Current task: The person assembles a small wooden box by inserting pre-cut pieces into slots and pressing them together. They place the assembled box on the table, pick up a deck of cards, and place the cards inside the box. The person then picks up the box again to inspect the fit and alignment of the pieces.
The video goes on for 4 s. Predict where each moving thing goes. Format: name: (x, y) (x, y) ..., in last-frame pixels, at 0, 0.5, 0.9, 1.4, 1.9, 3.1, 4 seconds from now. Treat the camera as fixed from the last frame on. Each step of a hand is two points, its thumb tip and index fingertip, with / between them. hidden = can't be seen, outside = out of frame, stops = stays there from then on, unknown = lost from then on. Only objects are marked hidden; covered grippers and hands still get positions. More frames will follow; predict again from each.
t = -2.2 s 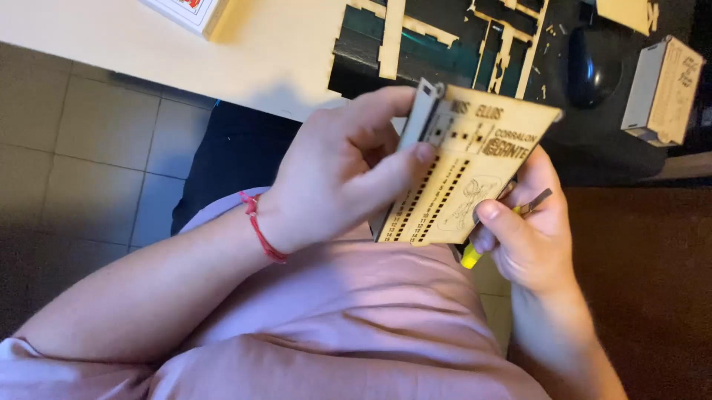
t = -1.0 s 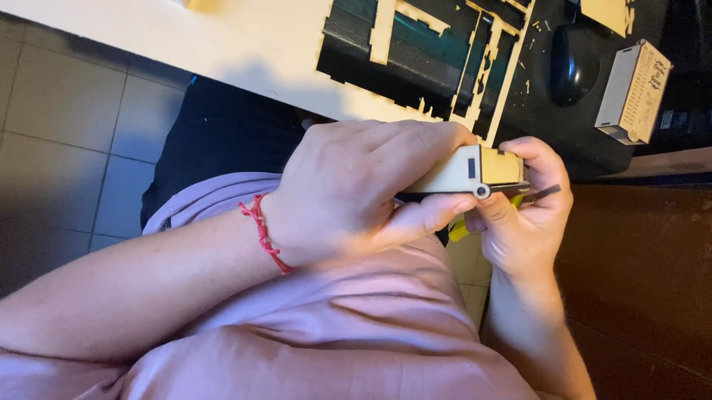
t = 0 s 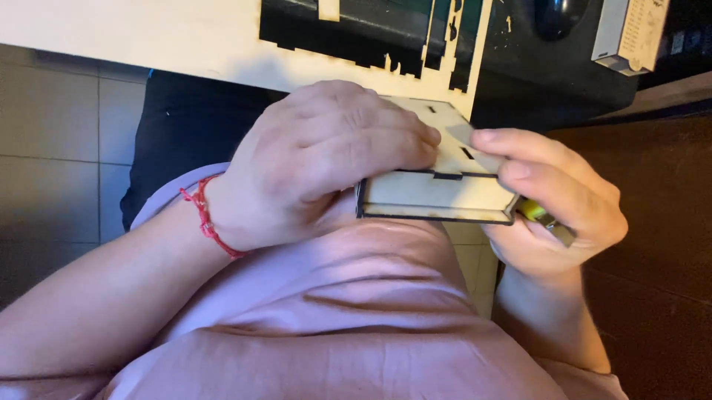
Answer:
engraved wooden box with hinged lid: (439, 167) (451, 191) (450, 188) (455, 113) (480, 79) (456, 69) (518, 80)
yellow utility knife: (535, 212) (545, 240) (537, 240) (521, 152) (469, 200) (510, 157) (543, 164)
left hand: (399, 178)/(431, 154) (421, 224)/(426, 157) (404, 176)/(438, 97) (376, 148)/(390, 68) (375, 168)/(383, 54) (363, 133)/(347, 1) unknown
right hand: (470, 190)/(509, 169) (477, 224)/(505, 186) (469, 216)/(591, 222) (449, 206)/(424, 222) (498, 164)/(555, 99) (532, 80)/outside (552, 126)/(600, 53)

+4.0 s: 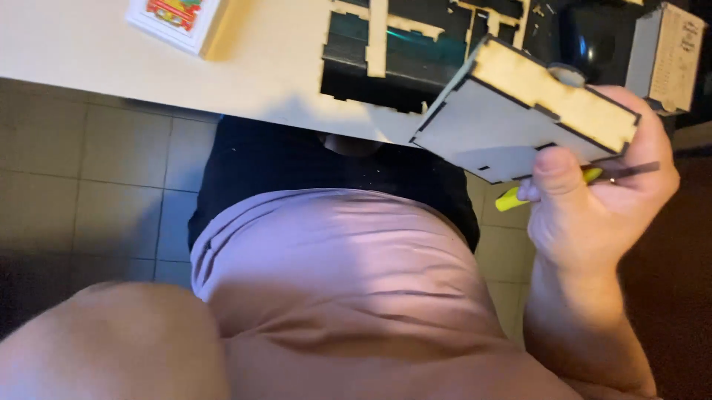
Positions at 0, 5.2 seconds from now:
engraved wooden box with hinged lid: (523, 117) (451, 29)
right hand: (551, 153)/(596, 93) (503, 68)/(474, 54)

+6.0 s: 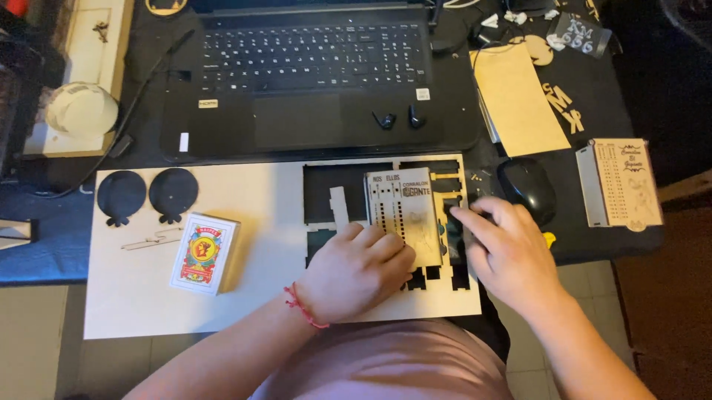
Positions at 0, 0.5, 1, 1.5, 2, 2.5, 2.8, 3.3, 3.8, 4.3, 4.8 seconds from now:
engraved wooden box with hinged lid: (403, 219) (403, 219) (407, 215) (401, 213) (383, 222) (378, 222) stops
yellow utility knife: (547, 238) (521, 236) stops
deck of playing cards: (205, 253) (205, 253) (205, 253) (205, 253) (205, 253) (205, 253) (205, 253) (205, 253) (226, 249) (395, 276) (375, 235)
left hand: (407, 269)/(402, 261) (412, 258)/(412, 243) (427, 241)/(423, 199) (369, 108)/(360, 69) (346, 127)/(333, 121) (372, 293)/(352, 210) (362, 282)/(355, 263) (262, 255)/(220, 201) (251, 263)/(209, 206) (370, 277)/(362, 235) (365, 284)/(340, 227)
right hand: (476, 240)/(456, 217) (428, 283)/(453, 208) (422, 268)/(436, 226) (421, 268)/(441, 216) (408, 274)/(422, 226) (414, 294)/(405, 203) (405, 281)/(404, 231) (398, 281)/(409, 249) (417, 295)/(416, 274) (410, 329)/(400, 290) (379, 272)/(376, 245)

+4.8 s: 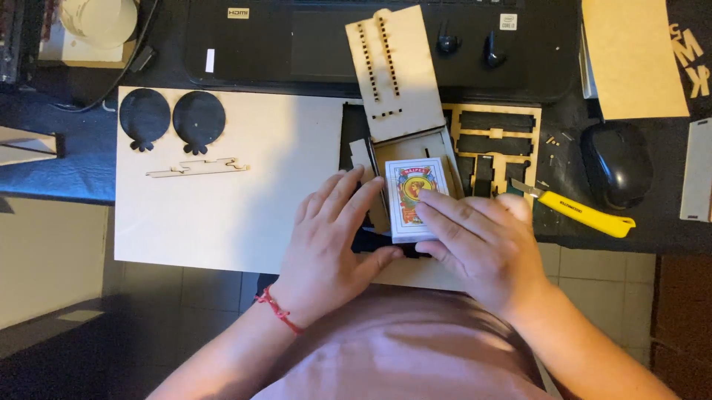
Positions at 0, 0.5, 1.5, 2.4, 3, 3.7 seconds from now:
engraved wooden box with hinged lid: (417, 178) (418, 183) (421, 187) (444, 179) (620, 206) outside
deck of playing cards: (418, 198) (416, 183) hidden hidden hidden hidden
left hand: (398, 250)/(378, 182) (401, 256)/(391, 181) (374, 181)/(399, 173) (406, 221)/(399, 160) (629, 276)/(607, 175) outside
right hand: (416, 240)/(418, 209) (430, 234)/(447, 185) (438, 252)/(480, 172) (462, 232)/(471, 207) (679, 292)/(683, 256) outside

